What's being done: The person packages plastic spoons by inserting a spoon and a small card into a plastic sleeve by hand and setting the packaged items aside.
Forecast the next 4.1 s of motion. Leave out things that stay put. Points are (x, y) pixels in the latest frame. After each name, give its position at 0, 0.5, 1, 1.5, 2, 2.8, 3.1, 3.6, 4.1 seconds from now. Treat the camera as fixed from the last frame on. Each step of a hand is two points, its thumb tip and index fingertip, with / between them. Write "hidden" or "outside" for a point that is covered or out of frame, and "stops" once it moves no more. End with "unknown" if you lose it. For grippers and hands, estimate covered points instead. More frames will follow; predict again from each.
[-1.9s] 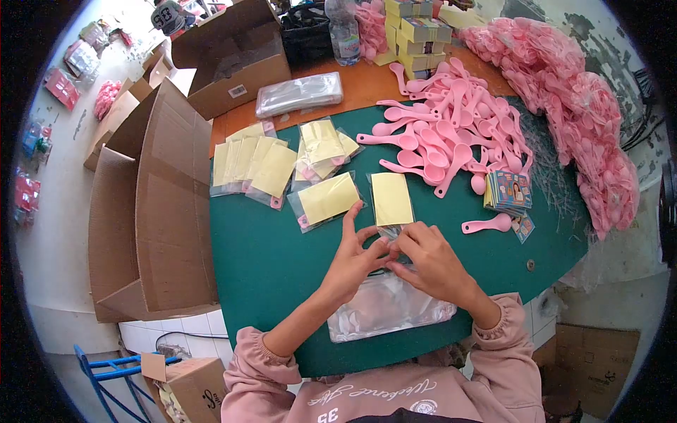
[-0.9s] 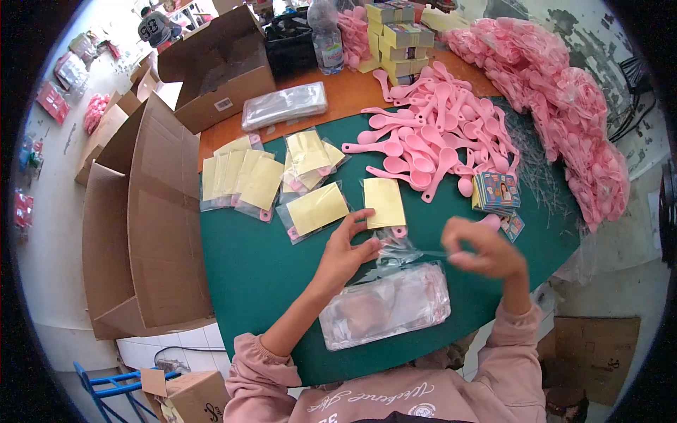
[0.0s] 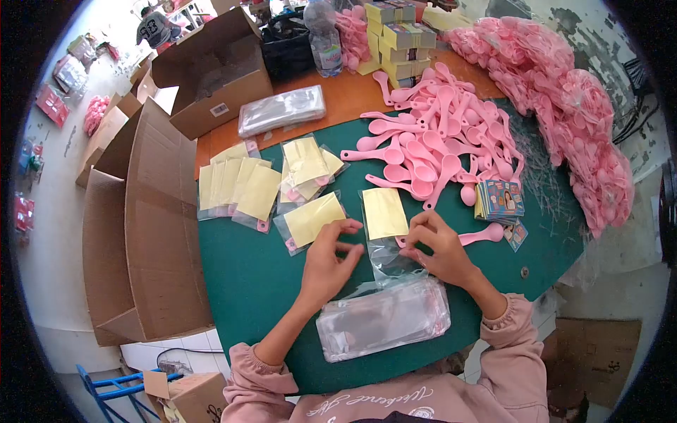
clear packet with yellow card and pink spoon: (385, 217) (384, 218) (383, 221) (377, 229) (379, 228) (394, 233) (383, 233) (262, 179) (240, 181)
left hand: (362, 248)/(354, 224) (374, 256)/(369, 251) (371, 255)/(363, 249) (374, 218)/(379, 217) (374, 212)/(382, 204) (400, 245)/(401, 227) (377, 247)/(373, 217) (339, 223)/(326, 183) (418, 300)/(416, 281)
right hand: (407, 255)/(408, 241) (405, 243)/(412, 243) (403, 239)/(411, 225) (410, 246)/(411, 235) (411, 240)/(414, 234) (413, 237)/(413, 235) (419, 237)/(420, 232) (437, 207)/(433, 193) (457, 199)/(453, 187)

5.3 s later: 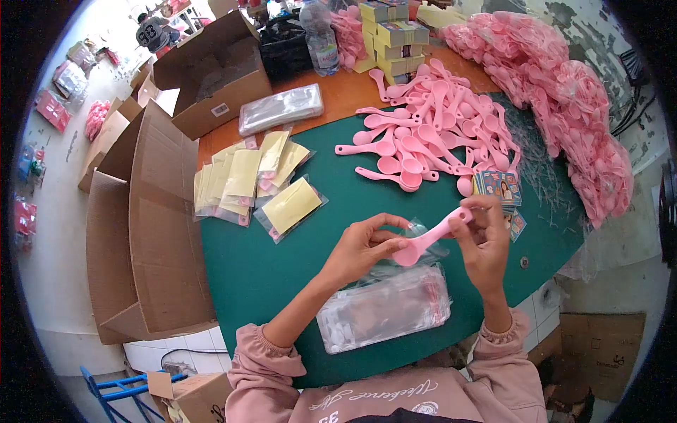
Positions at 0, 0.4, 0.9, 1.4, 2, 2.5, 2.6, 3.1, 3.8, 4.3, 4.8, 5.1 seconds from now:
pink plastic spoon: (429, 237) (425, 232) (371, 257) (368, 249) (374, 254) (379, 264) (386, 258) (394, 240) hidden hidden hidden hidden
clear plastic sleeve: (400, 252) (394, 254) (384, 237) (387, 233) (393, 237) (394, 253) (394, 247) (396, 232) (352, 221) stops
picture card with yellow back: hidden hidden hidden (507, 190) (433, 222) (419, 243) (404, 241) (391, 227) (350, 210) stops
left hand: (404, 245)/(406, 228) (404, 235)/(412, 245) (394, 211)/(408, 216) (389, 211)/(399, 217) (395, 224)/(401, 227) (405, 244)/(404, 205) (393, 248)/(396, 209) (365, 251)/(381, 212) (336, 260)/(328, 218) (349, 253)/(338, 223) (348, 251)/(360, 232) (349, 250)/(364, 253)
right hand: (452, 220)/(464, 202) (458, 214)/(467, 200) (490, 208)/(464, 191) (521, 183)/(531, 179) (451, 215)/(456, 206) (419, 252)/(416, 234) (418, 240)/(420, 230) (414, 227)/(426, 222) (372, 268)/(370, 252) (367, 269)/(369, 261) (461, 199)/(463, 197) (442, 209)/(440, 165)

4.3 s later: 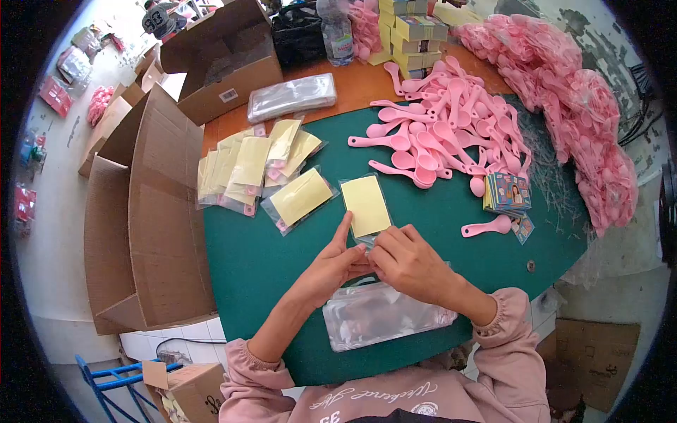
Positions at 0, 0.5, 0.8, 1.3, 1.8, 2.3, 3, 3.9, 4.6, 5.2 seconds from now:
clear plastic sleeve: (367, 214) (369, 213) (369, 212) (369, 202) (368, 205) (369, 205) (296, 155) (317, 152) stops
picture card with yellow back: (365, 205) (366, 203) (366, 203) (368, 198) (367, 201) (368, 201) (295, 151) (313, 150) stops
pink plastic spoon: (400, 172) (400, 172) (400, 172) (400, 172) (400, 172) (400, 172) (400, 172) (395, 191) (467, 210) (473, 275)
left hand: (362, 249)/(349, 217) (360, 247)/(373, 228) (362, 246)/(377, 250) (365, 244)/(364, 237) (362, 240)/(356, 225) (359, 240)/(362, 217) (294, 196)/(288, 166) (364, 193)/(372, 183) (427, 287)/(417, 266) (422, 280)/(417, 271)
right hand: (380, 267)/(382, 258) (479, 199)/(480, 197) (457, 208)/(457, 164) (397, 222)/(399, 221) (395, 220)/(393, 204) (534, 399)/(547, 361) outside/(574, 397) (571, 413)/(573, 414) (453, 182)/(442, 183) (500, 242)/(486, 238)

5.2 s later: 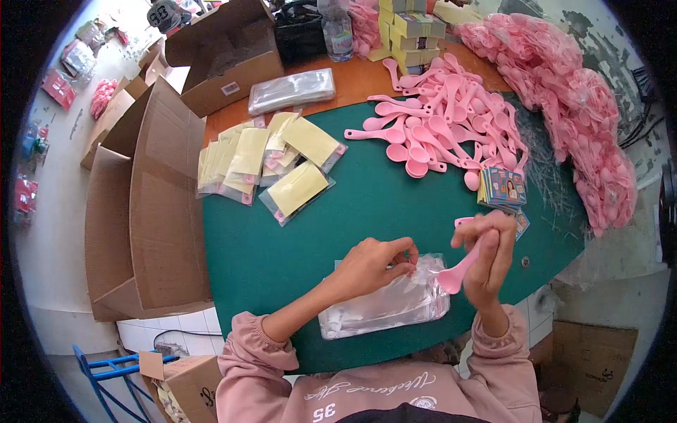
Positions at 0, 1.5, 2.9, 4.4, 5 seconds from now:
pink plastic spoon: (463, 264) (414, 207) (370, 239) hidden hidden
clear plastic sleeve: (394, 286) (393, 222) (387, 223) (368, 194) (370, 192)
picture card with yellow back: hidden hidden (425, 211) (369, 183) (370, 182)
left hand: (414, 269)/(408, 261) (391, 204)/(401, 201) (392, 208)/(400, 212) (360, 232)/(341, 189) (356, 221)/(337, 191)
right hand: (489, 230)/(475, 227) (436, 191)/(450, 176) (445, 199)/(453, 191) (371, 256)/(370, 242) (367, 246)/(368, 238)

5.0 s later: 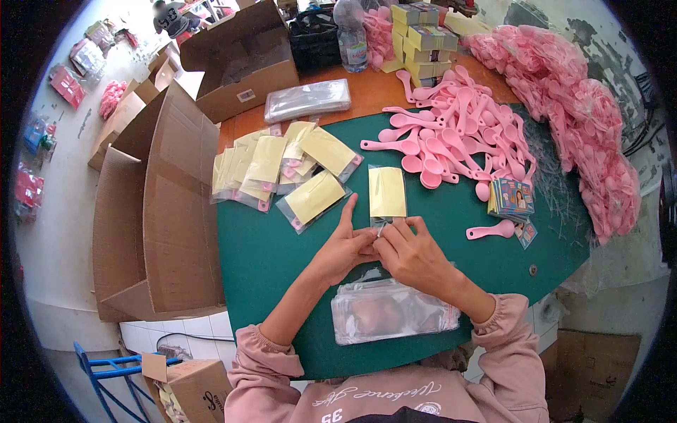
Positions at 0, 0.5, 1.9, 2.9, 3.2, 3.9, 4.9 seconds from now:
clear plastic sleeve: (387, 202) (379, 200) (388, 200) (388, 198) (384, 200) (319, 149) hidden
picture card with yellow back: (387, 192) (376, 188) (387, 191) (387, 193) (383, 195) (319, 144) hidden
bunch of packets with yellow cards: (282, 162) (282, 162) (282, 162) (282, 162) (282, 162) (286, 162) (297, 161)
left hand: (373, 230)/(354, 200) (373, 228)/(357, 191) (376, 235)/(371, 225) (376, 227)/(371, 203) (378, 224)/(378, 206) (247, 158)/(234, 148) (286, 164)/(297, 155)
right hand: (384, 254)/(385, 246) (428, 252)/(433, 243) (406, 233)/(412, 219) (410, 217)/(406, 200) (409, 219)/(404, 198) (322, 162)/(337, 141) (310, 174)/(327, 128)

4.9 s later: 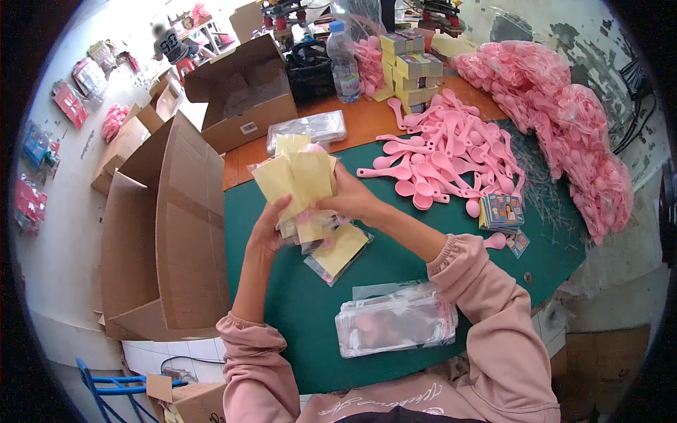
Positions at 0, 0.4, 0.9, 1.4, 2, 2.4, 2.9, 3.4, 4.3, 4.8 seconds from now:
bunch of packets with yellow cards: (299, 190) (297, 186) (305, 182) (302, 184) (98, 197) hidden hidden hidden hidden hidden
clear packet with yellow card and pink spoon: (338, 252) (338, 252) (338, 252) (338, 252) (338, 252) (338, 252) (338, 252) (338, 252) (315, 177) (114, 216)
clear packet with yellow card and pink spoon: (292, 146) (276, 143) (283, 137) (271, 137) (315, 168) (315, 168) (315, 168) (315, 168) (315, 186) (116, 219)
left hand: (289, 194)/(299, 185) (289, 193)/(295, 182) (308, 192)/(313, 183) (310, 191)/(308, 180) (89, 190)/(91, 186) (159, 235)/(160, 234) (170, 235)/(171, 233) (119, 173)/(118, 166) (320, 177)/(294, 151) (111, 209)/(112, 206)
right hand: (311, 202)/(326, 159) (301, 190)/(308, 155) (313, 202)/(324, 149) (316, 219)/(320, 145) (455, 201)/(437, 182) (480, 226)/(468, 213) (468, 238)/(460, 223) (459, 240)/(450, 223) (439, 252)/(428, 240) (442, 243)/(431, 236)

